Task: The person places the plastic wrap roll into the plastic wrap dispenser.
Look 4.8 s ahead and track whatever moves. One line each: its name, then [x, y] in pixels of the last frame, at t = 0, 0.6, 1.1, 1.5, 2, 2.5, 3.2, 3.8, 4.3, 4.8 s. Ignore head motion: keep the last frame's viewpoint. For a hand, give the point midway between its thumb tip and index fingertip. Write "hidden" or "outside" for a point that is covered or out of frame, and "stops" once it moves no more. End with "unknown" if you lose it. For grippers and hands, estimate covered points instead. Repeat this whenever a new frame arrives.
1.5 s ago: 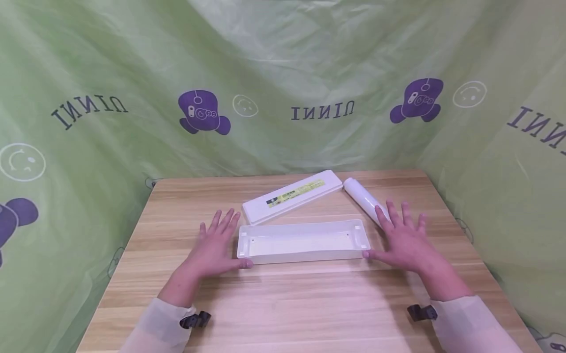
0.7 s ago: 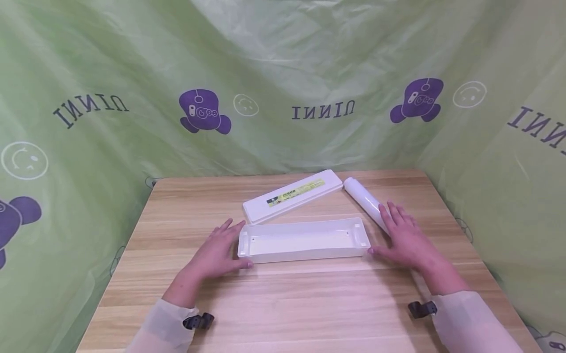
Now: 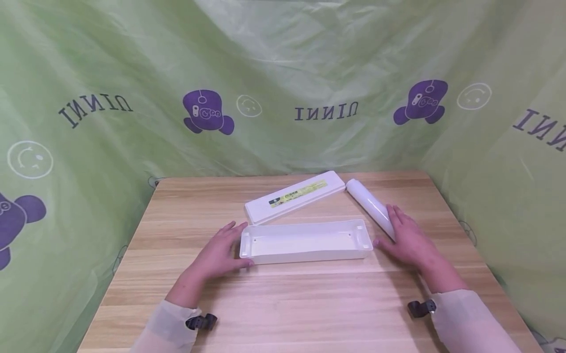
plastic wrap roll: [379, 212] [379, 212] [380, 212] [380, 212] [380, 213] [382, 213] [383, 210] [379, 209] [373, 208] [367, 207]
right hand: [384, 222] [388, 221] [390, 222] [389, 222] [391, 223] [394, 223] [395, 221] [393, 217] [389, 216] [382, 215]

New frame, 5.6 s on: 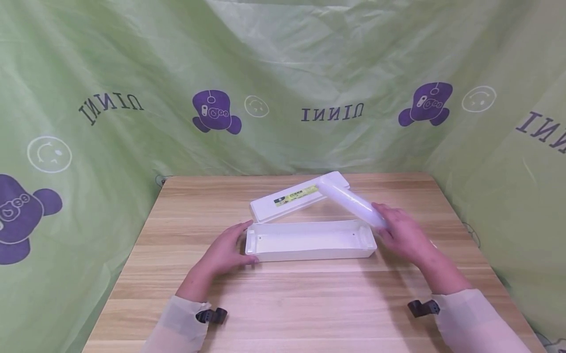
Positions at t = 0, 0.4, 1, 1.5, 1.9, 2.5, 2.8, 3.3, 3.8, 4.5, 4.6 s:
plastic wrap roll: [367, 211] [365, 213] [362, 214] [359, 215] [355, 216] [351, 218] [347, 219] [341, 222] [336, 225] [328, 229] [327, 229]
right hand: [377, 217] [374, 217] [369, 218] [366, 220] [362, 221] [355, 222] [353, 222] [346, 225] [341, 228] [333, 232] [333, 233]

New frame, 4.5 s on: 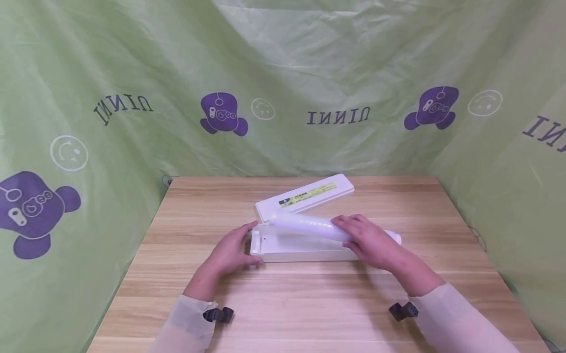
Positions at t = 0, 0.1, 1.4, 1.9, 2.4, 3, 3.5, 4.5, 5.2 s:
plastic wrap roll: [333, 230] [332, 230] [320, 238] stops
right hand: [338, 233] [338, 234] [324, 241] [322, 241] [320, 241] [320, 241] [321, 238] stops

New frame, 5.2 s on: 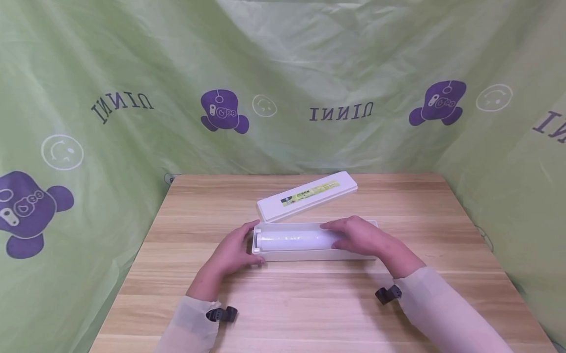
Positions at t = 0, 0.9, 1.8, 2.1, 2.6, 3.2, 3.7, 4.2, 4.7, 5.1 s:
right hand: [327, 237] [334, 236] [340, 236] unknown

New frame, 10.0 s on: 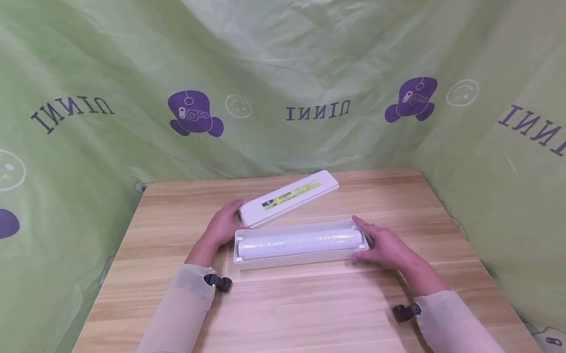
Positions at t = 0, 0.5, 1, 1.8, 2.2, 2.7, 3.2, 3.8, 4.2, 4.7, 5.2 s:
white dispenser lid with yellow-green label: [289, 197] [289, 198] [288, 198] [283, 197] [280, 194] [277, 191] [278, 190] [280, 193] [282, 196] [284, 201] [291, 209]
right hand: [355, 238] [354, 238] [354, 237] [354, 238] [354, 238] [354, 238] [355, 237] [355, 237] [355, 235] [353, 227] [352, 218]

